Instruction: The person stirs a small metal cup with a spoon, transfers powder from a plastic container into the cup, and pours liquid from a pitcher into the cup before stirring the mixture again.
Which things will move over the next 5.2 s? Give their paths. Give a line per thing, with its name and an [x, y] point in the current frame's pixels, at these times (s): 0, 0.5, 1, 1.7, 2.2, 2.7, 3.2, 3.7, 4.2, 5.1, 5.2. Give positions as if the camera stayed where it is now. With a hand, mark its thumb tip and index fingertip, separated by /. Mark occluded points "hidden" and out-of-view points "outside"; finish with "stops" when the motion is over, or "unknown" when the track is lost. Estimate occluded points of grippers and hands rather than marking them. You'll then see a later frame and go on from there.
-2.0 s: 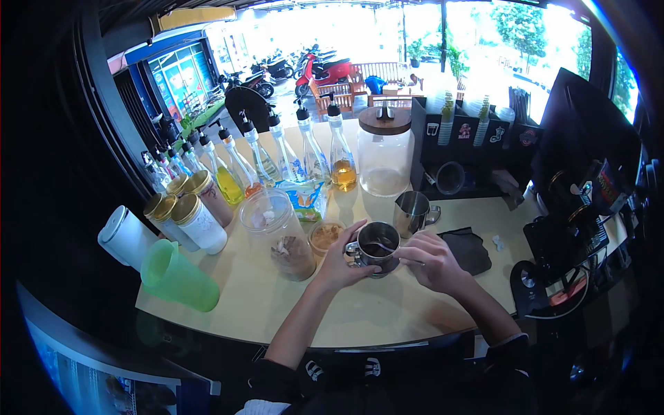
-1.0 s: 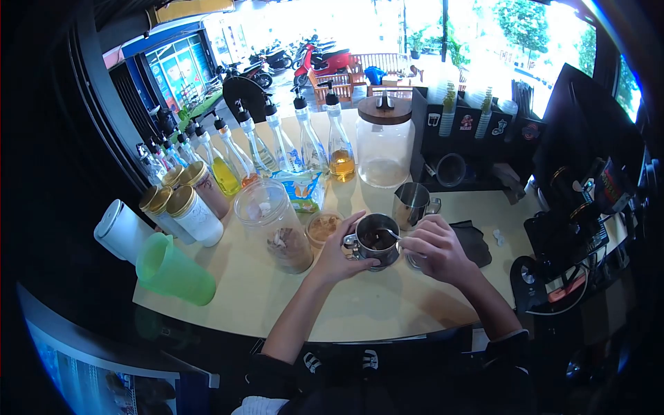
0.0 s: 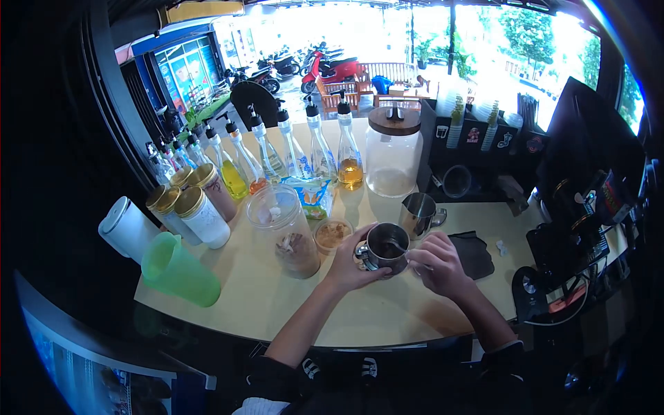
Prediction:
left hand: [390, 267]/[375, 223] [403, 267]/[377, 217] [387, 265]/[381, 208] [405, 265]/[366, 222] [386, 270]/[371, 218] stops

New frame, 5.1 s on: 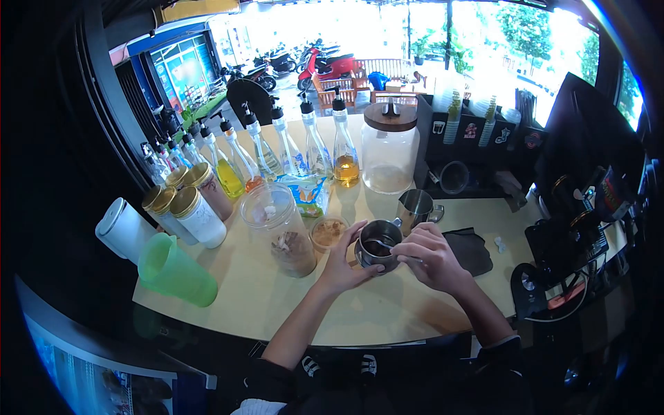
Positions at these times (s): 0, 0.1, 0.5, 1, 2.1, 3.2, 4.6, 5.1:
metal spoon: [388, 247] [388, 242] [384, 226] [358, 230] [349, 233] stops
stainless steel pitcher: [415, 207] [415, 207] [415, 207] [415, 207] [422, 213] [404, 215] [404, 214] [401, 209]
left hand: [383, 268]/[366, 219] [383, 266]/[363, 217] [385, 230]/[381, 225] [357, 223]/[358, 217] [351, 225]/[348, 221] stops
right hand: [397, 257]/[397, 249] [398, 250]/[397, 244] [394, 227]/[394, 218] [441, 207]/[441, 202] [435, 194]/[449, 200] [407, 201]/[423, 197] [405, 203]/[423, 197] [405, 200]/[419, 192]

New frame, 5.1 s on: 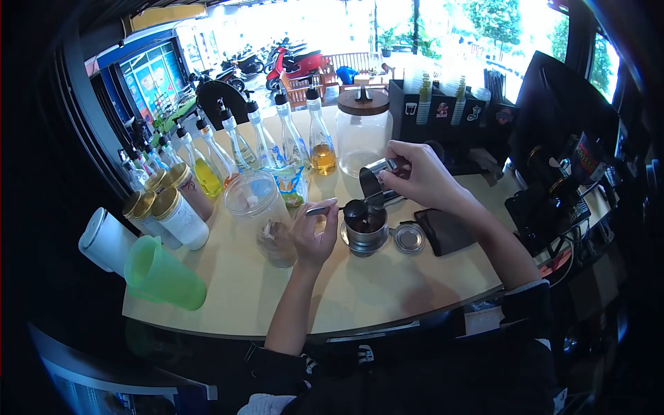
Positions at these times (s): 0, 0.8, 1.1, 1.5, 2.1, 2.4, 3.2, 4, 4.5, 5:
metal spoon: [333, 210] [332, 209] [332, 209] [332, 209] [331, 208] [332, 208] [334, 211] [391, 220] [381, 216] [381, 221]
stainless steel pitcher: [383, 183] [387, 188] [379, 189] [379, 198] [393, 192] [392, 178] [393, 196] [398, 186] stops
left hand: [334, 203]/[332, 197] [333, 203]/[330, 197] [333, 202]/[331, 197] [334, 202]/[332, 197] [334, 203]/[331, 196] [335, 204]/[332, 197] [343, 207]/[341, 203] [380, 234]/[353, 200] [381, 240]/[359, 208] [375, 250]/[358, 205]
right hand: [386, 173]/[399, 164] [391, 178]/[405, 169] [384, 180]/[395, 171] [386, 189]/[399, 178] [394, 182]/[411, 174] [397, 164]/[410, 161] [411, 183]/[412, 188] [396, 222]/[394, 214] [388, 219]/[388, 213] [393, 224]/[390, 218]

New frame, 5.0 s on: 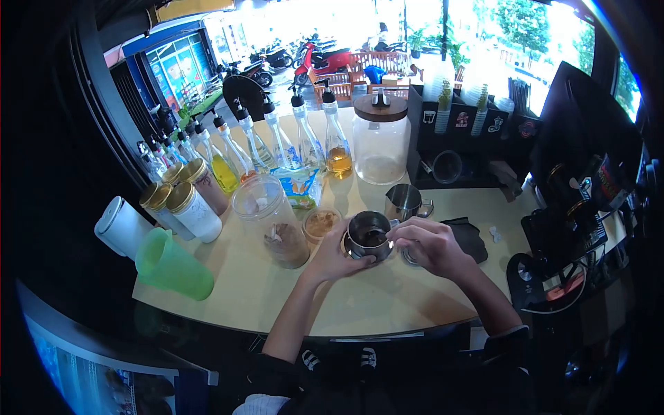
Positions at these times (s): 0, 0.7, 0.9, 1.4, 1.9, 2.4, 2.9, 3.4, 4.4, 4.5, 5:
metal spoon: [383, 236] [378, 231] [385, 227] [381, 226] [387, 221] [393, 222] [386, 234] [393, 230] [392, 233] [396, 224] [400, 219]
left hand: [377, 262]/[366, 215] [376, 258]/[360, 204] [381, 255]/[360, 207] [373, 253]/[364, 207] [372, 251]/[368, 199] [371, 250]/[374, 198] [369, 245]/[370, 196] [365, 248]/[374, 197] [379, 246]/[375, 199] [377, 249]/[378, 201] [364, 247]/[380, 201]
right hand: [394, 240]/[393, 233] [389, 241]/[387, 236] [397, 238]/[395, 232] [395, 235]/[393, 230] [405, 225]/[400, 224] [418, 212]/[405, 213] [414, 226]/[405, 226] [416, 209]/[406, 216] [409, 228]/[403, 225] [414, 218]/[407, 216] [414, 197]/[406, 202]

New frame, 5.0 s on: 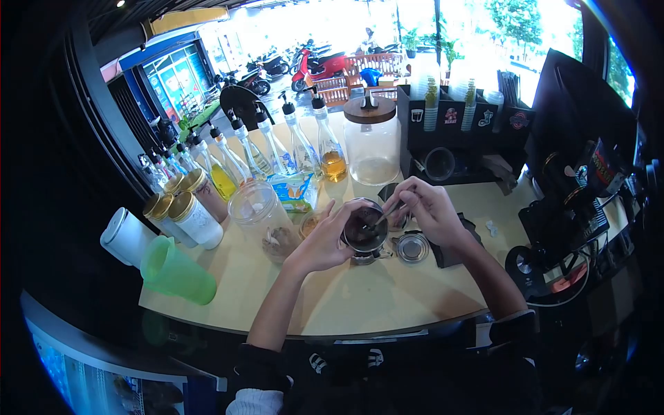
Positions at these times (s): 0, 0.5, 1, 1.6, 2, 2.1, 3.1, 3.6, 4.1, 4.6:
small metal filter cup: [364, 228] [362, 225] [362, 225] [361, 225] [363, 225] [366, 228] [353, 216] [352, 218] [357, 225] [358, 227]
metal spoon: [386, 216] [377, 213] [381, 212] [381, 220] [384, 221] [385, 219] [433, 222] [426, 260] [420, 271] [418, 272]
left hand: [356, 246]/[368, 200] [358, 245]/[364, 196] [368, 245]/[356, 197] [368, 243]/[350, 199] [366, 247]/[360, 198] [362, 248]/[365, 200] [361, 236]/[344, 191] [363, 235]/[340, 197] [371, 240]/[344, 202] [370, 243]/[343, 204]
right hand: [398, 194]/[392, 199] [395, 200]/[388, 205] [399, 197]/[390, 201] [404, 200]/[395, 202] [399, 196]/[393, 202] [399, 189]/[392, 197] [479, 197]/[463, 199] [436, 269]/[436, 266] [428, 282]/[428, 274] [415, 197]/[415, 201]

